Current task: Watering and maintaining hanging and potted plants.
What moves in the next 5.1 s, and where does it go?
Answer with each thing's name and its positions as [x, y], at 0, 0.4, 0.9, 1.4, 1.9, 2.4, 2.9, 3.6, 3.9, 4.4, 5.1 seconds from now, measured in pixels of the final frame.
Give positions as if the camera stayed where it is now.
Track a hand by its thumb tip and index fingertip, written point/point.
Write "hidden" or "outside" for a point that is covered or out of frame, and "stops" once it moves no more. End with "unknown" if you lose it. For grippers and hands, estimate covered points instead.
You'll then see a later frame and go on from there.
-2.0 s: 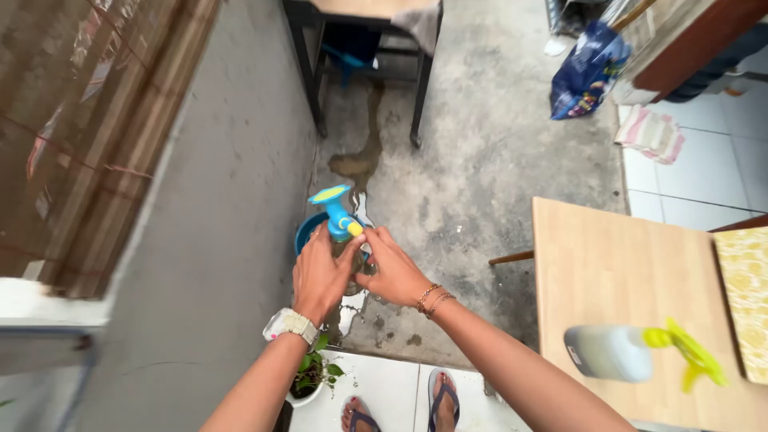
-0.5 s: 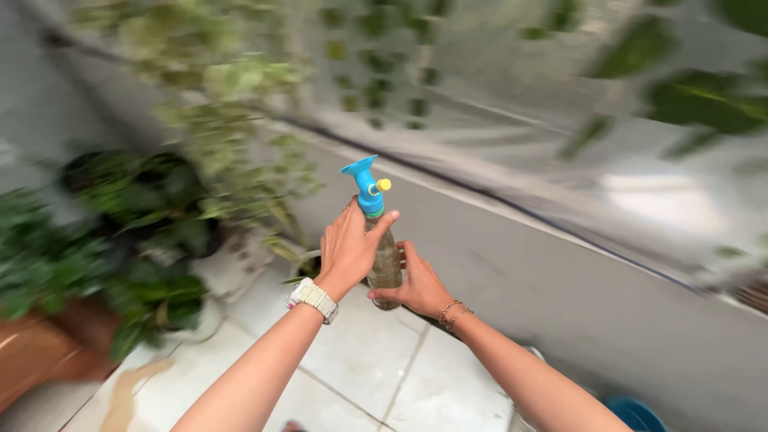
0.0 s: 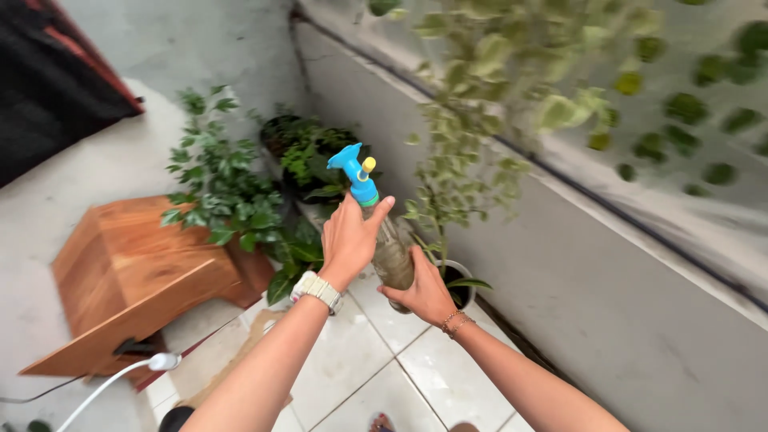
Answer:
clear plastic bottle with blue sprinkler head: [389, 250] [344, 202] [358, 163] [355, 141] [356, 121] [355, 115] [353, 120] [350, 117] [358, 114] [343, 110] [354, 116]
left hand: [390, 201]/[366, 197] [324, 163]/[317, 155] [294, 166]/[295, 161] [266, 136]/[270, 135] [269, 116]/[273, 116] [284, 105]/[287, 104] stops
right hand: [378, 292]/[403, 254] [345, 241]/[361, 209] [361, 189]/[379, 175] [354, 155]/[374, 144] [355, 131]/[373, 121] [356, 123]/[369, 111] [356, 127]/[366, 116] [352, 123]/[362, 112] [361, 121]/[370, 111] [344, 117]/[357, 109] [354, 121]/[367, 113]

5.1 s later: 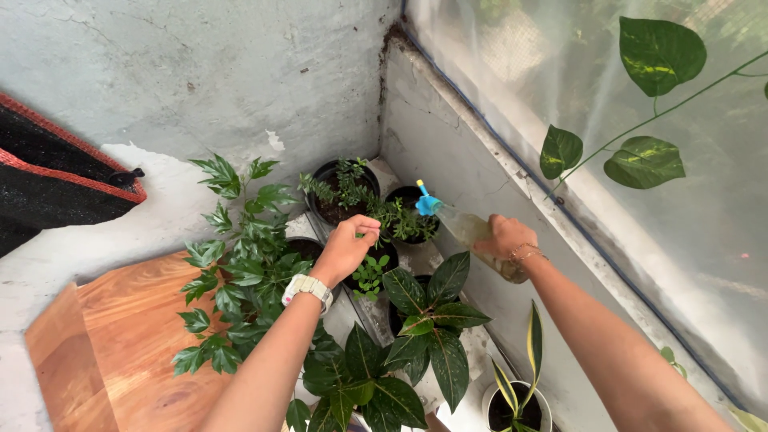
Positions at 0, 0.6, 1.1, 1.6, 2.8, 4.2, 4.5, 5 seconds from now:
clear plastic bottle with blue sprinkler head: [473, 233] [471, 216] [485, 224] [454, 203] [410, 210] [431, 192] [408, 185] [418, 180]
left hand: [376, 234]/[376, 225] [376, 235]/[377, 228] [372, 236]/[374, 228] [350, 240]/[350, 232] [325, 252]/[326, 243] stops
right hand: [474, 247]/[492, 231] [475, 229]/[492, 210] [489, 237]/[504, 218] [455, 217]/[475, 197] [415, 224]/[432, 198] [440, 206]/[456, 187] [412, 200]/[434, 176] [423, 193]/[441, 170]

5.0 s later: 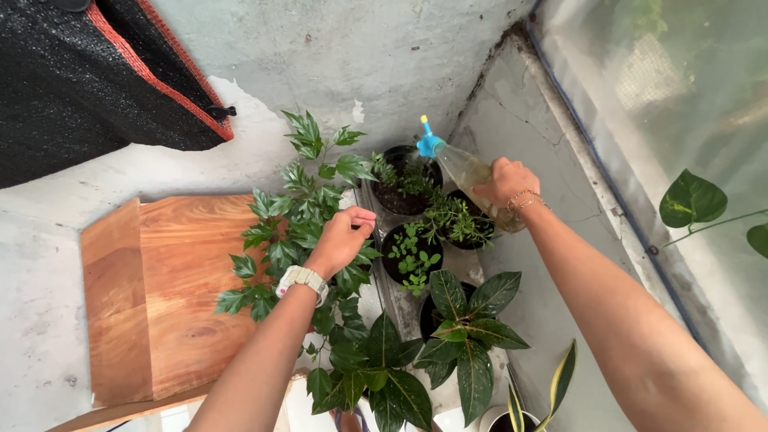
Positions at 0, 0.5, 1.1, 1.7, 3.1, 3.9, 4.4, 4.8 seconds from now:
clear plastic bottle with blue sprinkler head: [472, 176] [460, 185] [461, 197] [467, 194] [474, 170] [481, 171] [478, 190] [469, 183]
right hand: [474, 190]/[497, 172] [463, 198]/[483, 177] [464, 208]/[482, 187] [468, 204]/[491, 188] [477, 184]/[497, 161] [481, 185]/[507, 170] [482, 200]/[504, 182] [471, 193]/[492, 173]

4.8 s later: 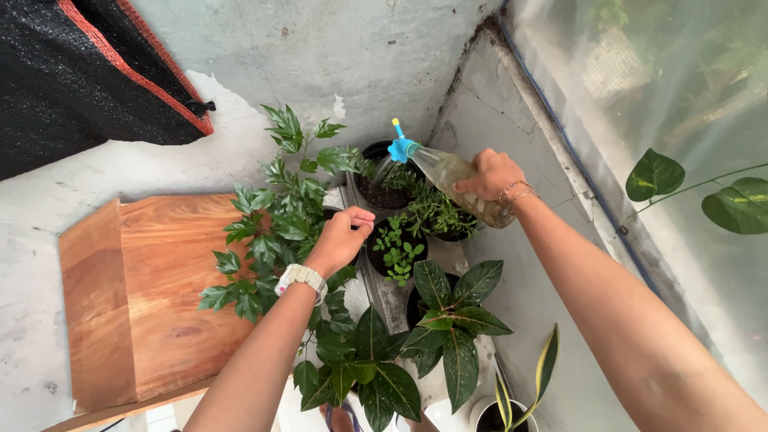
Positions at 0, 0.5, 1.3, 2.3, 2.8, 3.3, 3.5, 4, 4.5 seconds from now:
clear plastic bottle with blue sprinkler head: [454, 178] [467, 181] [448, 171] [471, 182] [463, 180] [464, 169] [466, 176] [469, 165] [460, 174]
right hand: [456, 187]/[476, 167] [470, 190]/[490, 172] [446, 184]/[473, 163] [473, 191]/[495, 175] [467, 191]/[489, 173] [468, 183]/[494, 168] [465, 188]/[494, 175] [469, 179]/[497, 164] [465, 186]/[485, 170]

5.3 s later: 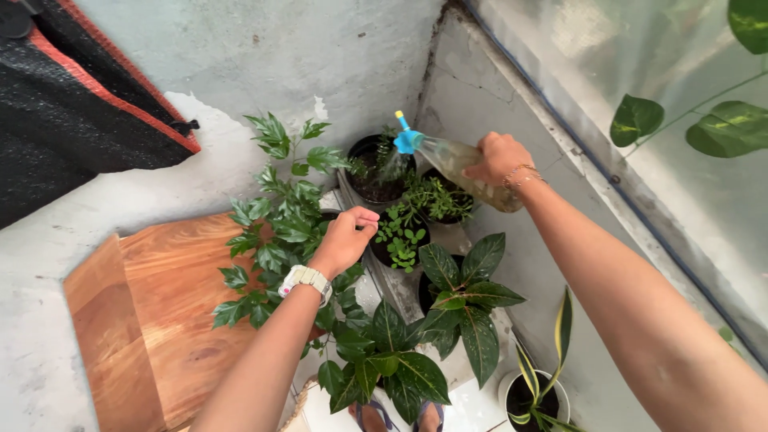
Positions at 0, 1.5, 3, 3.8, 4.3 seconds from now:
clear plastic bottle with blue sprinkler head: [460, 166] [458, 209] [519, 258] [529, 194] [518, 179]
left hand: [375, 225]/[375, 218] [384, 239]/[386, 231] [412, 246]/[414, 238] [411, 244]/[413, 237] [396, 237]/[396, 229]
right hand: [466, 175]/[480, 155] [466, 222]/[483, 198] [520, 267]/[541, 245] [529, 205]/[552, 196] [519, 188]/[539, 177]

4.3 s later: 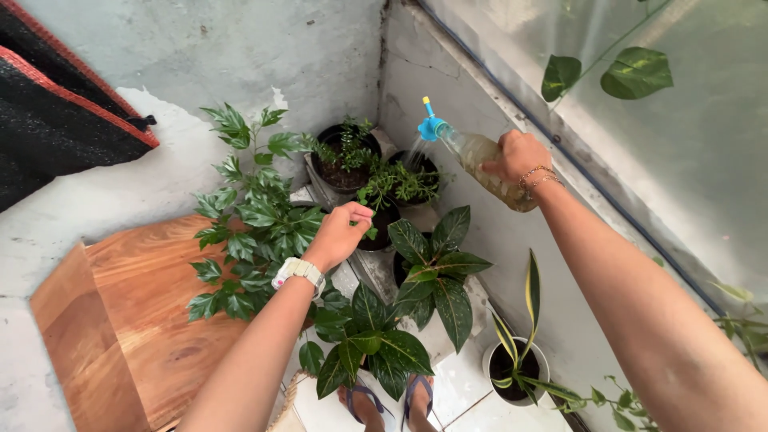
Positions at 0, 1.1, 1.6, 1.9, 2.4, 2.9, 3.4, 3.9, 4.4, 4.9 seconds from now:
clear plastic bottle with blue sprinkler head: [482, 161] [423, 150] [416, 161] [428, 145] [407, 127] [408, 134] [428, 137] [423, 128] [415, 184] [469, 275]
left hand: [368, 222]/[369, 215] [345, 220]/[347, 214] [341, 215]/[343, 210] [331, 215]/[331, 210] [320, 219]/[322, 211] [323, 218]/[325, 212] [325, 219]/[327, 212] [327, 217]/[329, 211] [353, 202]/[350, 194] [486, 225]/[477, 215]
right hand: [483, 169]/[502, 157] [427, 158]/[441, 142] [418, 172]/[438, 148] [430, 155]/[448, 132] [411, 139]/[427, 120] [414, 144]/[427, 124] [432, 145]/[446, 126] [428, 141]/[444, 123] [422, 186]/[437, 185] [483, 304]/[475, 260]

